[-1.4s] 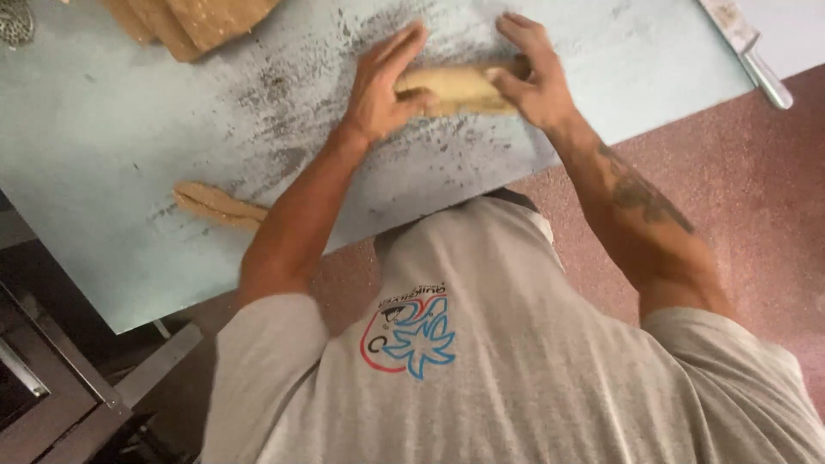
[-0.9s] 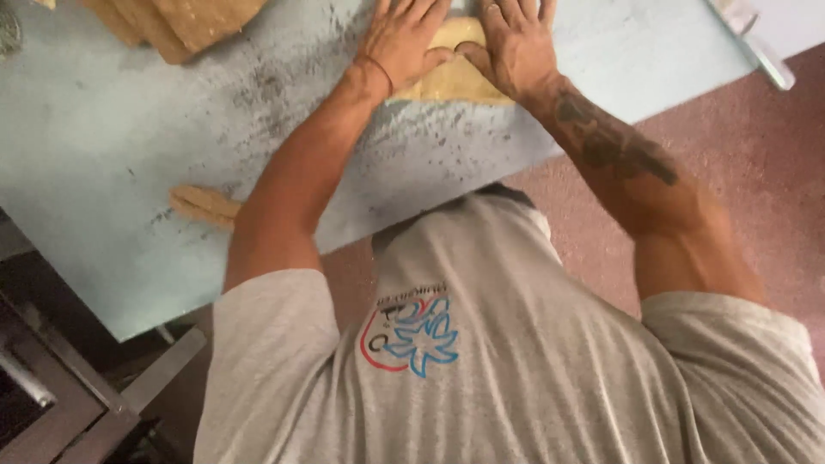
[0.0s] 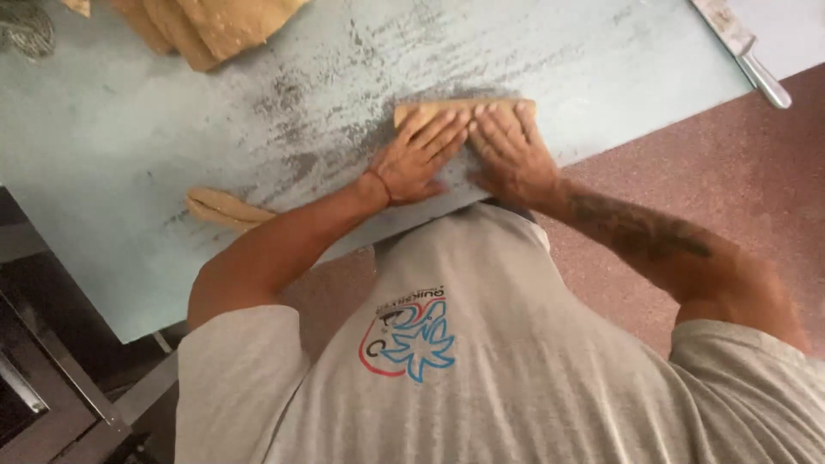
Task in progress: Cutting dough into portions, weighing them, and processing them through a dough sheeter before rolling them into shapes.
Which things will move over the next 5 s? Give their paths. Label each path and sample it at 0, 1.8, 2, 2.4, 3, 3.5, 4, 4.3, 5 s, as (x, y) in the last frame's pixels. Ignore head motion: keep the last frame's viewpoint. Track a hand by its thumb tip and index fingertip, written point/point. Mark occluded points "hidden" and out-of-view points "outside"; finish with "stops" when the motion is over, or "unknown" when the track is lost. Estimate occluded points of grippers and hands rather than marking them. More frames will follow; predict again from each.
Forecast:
tan dough piece: (464, 113) outside stops
tan dough piece: hidden (261, 18) (259, 14) (340, 40) (465, 86) (439, 88) (451, 94) (461, 87) (461, 87)
long curved dough strip: (224, 217) (224, 217) (224, 217) (224, 217) (224, 217) (224, 217) (271, 162) (353, 118) (250, 166)
shorter dough strip: (229, 204) (229, 204) (229, 204) (229, 204) (229, 204) (229, 204) (281, 150) (373, 89) (359, 123)
left hand: (456, 184)/(471, 132) (226, 14)/outside outside (320, 45)/outside (427, 127)/(435, 111) (386, 95)/(381, 74) (296, 172)/(278, 167) (350, 129)/(343, 129) (372, 143)/(358, 143)
right hand: (466, 175)/(469, 124) outside (528, 92)/(539, 62) (491, 79)/(492, 39) (520, 73)/(509, 72) (449, 95)/(460, 90) (425, 117)/(421, 91) (382, 87)/(390, 88) (361, 97)/(352, 93)

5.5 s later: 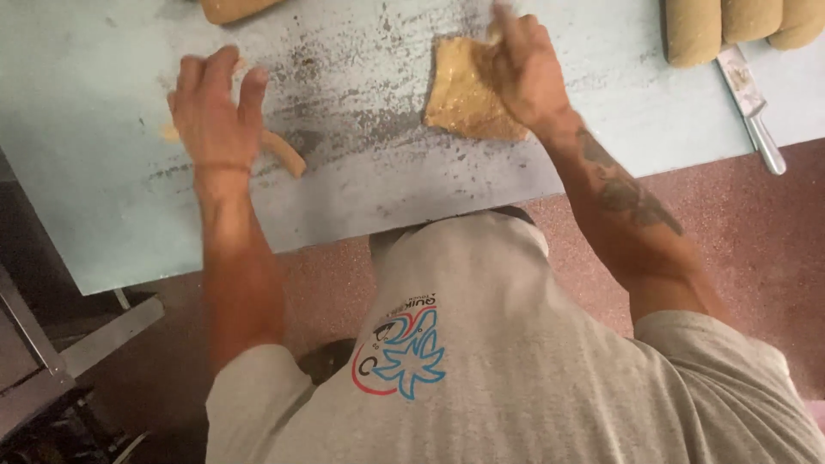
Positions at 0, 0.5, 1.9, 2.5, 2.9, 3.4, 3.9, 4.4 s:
tan dough piece: (477, 88) (492, 95) (484, 71) (483, 77) (481, 77) (482, 71) (475, 83) (478, 98)
shorter dough strip: (236, 75) (207, 65) stops
left hand: (273, 77)/(247, 58) (488, 58)/(485, 42) (474, 120)/(477, 102) (484, 108)/(482, 78) (468, 152)/(477, 104) (459, 105)/(461, 54) (474, 62)/(482, 26) (479, 63)/(490, 20)
right hand: (491, 34)/(485, 24) (507, 56)/(506, 50) (484, 103)/(484, 97) (491, 106)/(484, 86) (476, 156)/(475, 107) (495, 93)/(488, 66) (488, 63)/(496, 23) (488, 59)/(494, 19)

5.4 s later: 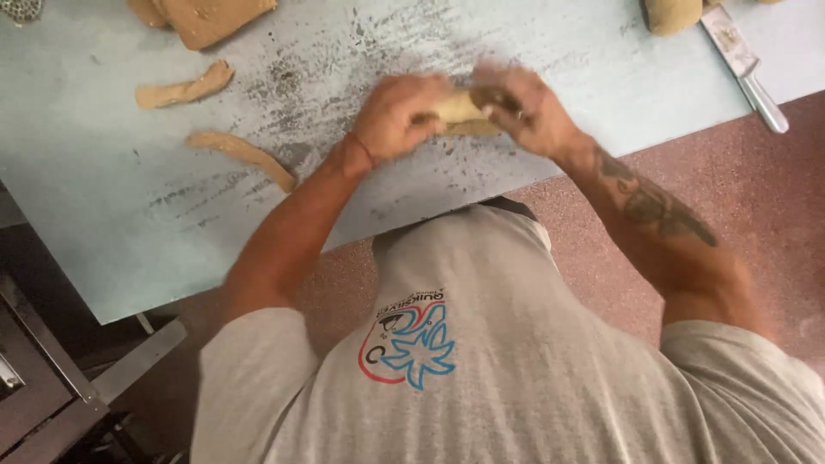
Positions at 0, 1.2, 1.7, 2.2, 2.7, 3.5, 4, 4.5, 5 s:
tan dough piece: (462, 110) (454, 86) (453, 111) (451, 116) (444, 135) (555, 27) outside (630, 2) (630, 2)
left hand: (446, 126)/(443, 66) (453, 81)/(456, 13) (455, 129)/(452, 80) (454, 173)/(462, 111) (382, 149)/(382, 95) (496, 22)/outside unknown
right hand: (477, 112)/(475, 70) (450, 71)/(469, 7) (454, 126)/(460, 81) (449, 157)/(456, 108) (539, 123)/(548, 99) (556, 80)/(600, 36) (611, 42)/(661, 6) (607, 80)/(624, 60) (491, 62)/(478, 60)

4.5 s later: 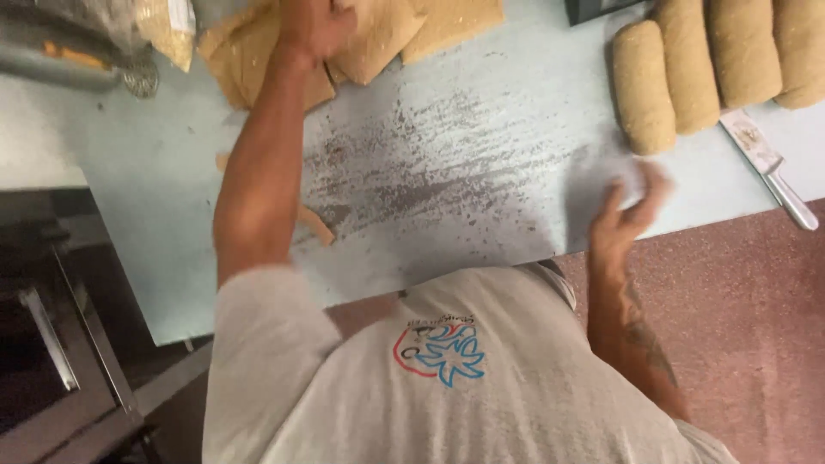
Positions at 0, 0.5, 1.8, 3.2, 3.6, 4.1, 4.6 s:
tan dough piece: hidden (473, 166) (505, 170) (504, 166) (504, 166) (487, 167) (510, 158)
shorter dough strip: (223, 162) (223, 162) (223, 162) (263, 162) (444, 197) (367, 174) (310, 156)
right hand: (615, 176)/(632, 159) (510, 152)/(500, 148) (544, 142)/(545, 145) (534, 191)/(524, 182) (458, 172)/(453, 151) (505, 135)/(497, 120) (576, 153)/(582, 145)

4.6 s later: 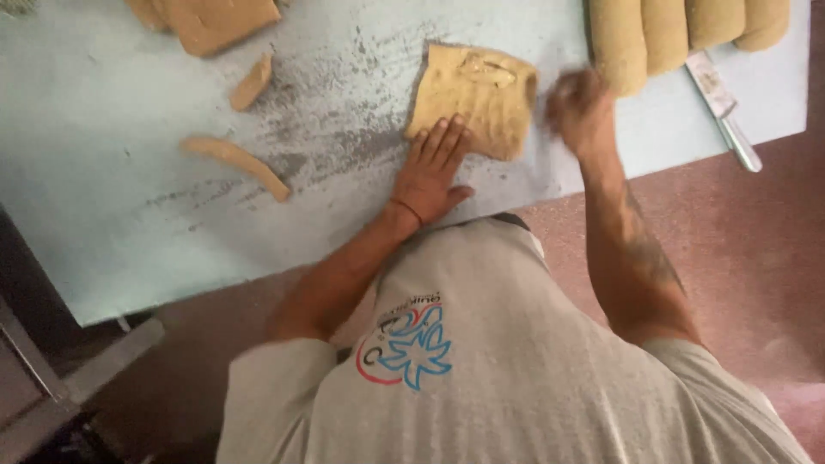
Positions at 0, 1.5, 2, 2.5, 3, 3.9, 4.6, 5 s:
tan dough piece: (474, 101) (461, 100) (471, 115) (472, 127) (462, 107) (464, 127) (462, 117) (455, 133)
left hand: (470, 188)/(463, 131) (460, 66)/(455, 20) (460, 113)/(466, 76) (465, 124)/(470, 89) (480, 82)/(480, 26) (458, 147)/(467, 93) (458, 138)/(461, 72) (458, 147)/(461, 101)
right hand: (544, 92)/(549, 84) (475, 70)/(485, 30) (480, 101)/(477, 65) (494, 118)/(486, 108) (483, 71)/(486, 38) (475, 143)/(472, 116) (470, 128)/(476, 90) (454, 147)/(466, 105)

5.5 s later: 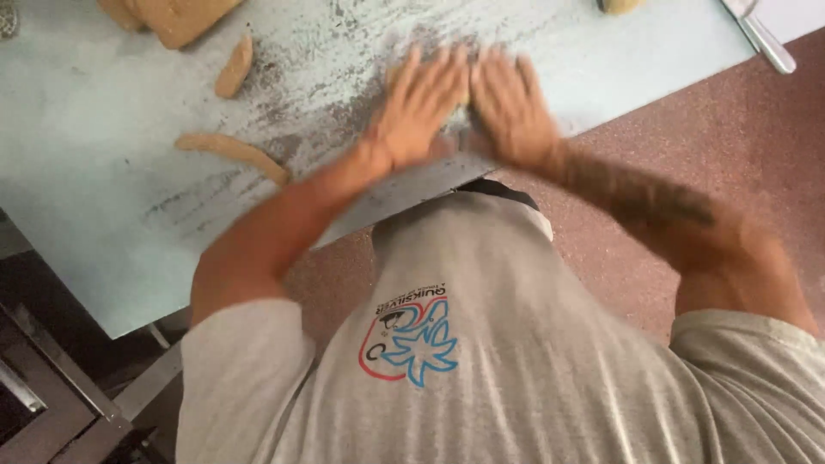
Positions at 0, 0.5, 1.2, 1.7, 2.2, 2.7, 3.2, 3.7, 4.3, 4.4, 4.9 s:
tan dough piece: (462, 90) (459, 105) (505, 32) outside outside stops
tan dough piece: outside outside outside outside outside (453, 48) (463, 50) (455, 34) (446, 44) (443, 44) (450, 36)
shorter dough strip: (235, 67) (235, 67) (235, 67) (235, 67) (235, 67) (235, 67) (235, 67) (427, 94) (347, 70) (333, 66) (261, 45)
left hand: (470, 139)/(468, 70) (426, 156)/(422, 92) (450, 8)/outside outside outside (417, 40)/(384, 2) (321, 62)/(304, 24) (443, 104)/(437, 95) (300, 42)/(274, 21) (312, 35)/(292, 11) (460, 103)/(448, 56)
right hand: (448, 133)/(470, 58) (509, 109)/(497, 96) (527, 76)/(559, 46) outside (527, 21)/outside (489, 25)/outside (507, 43)/outside (426, 103)/(419, 84) (430, 40)/outside (432, 61)/(425, 42) (445, 109)/(433, 57)

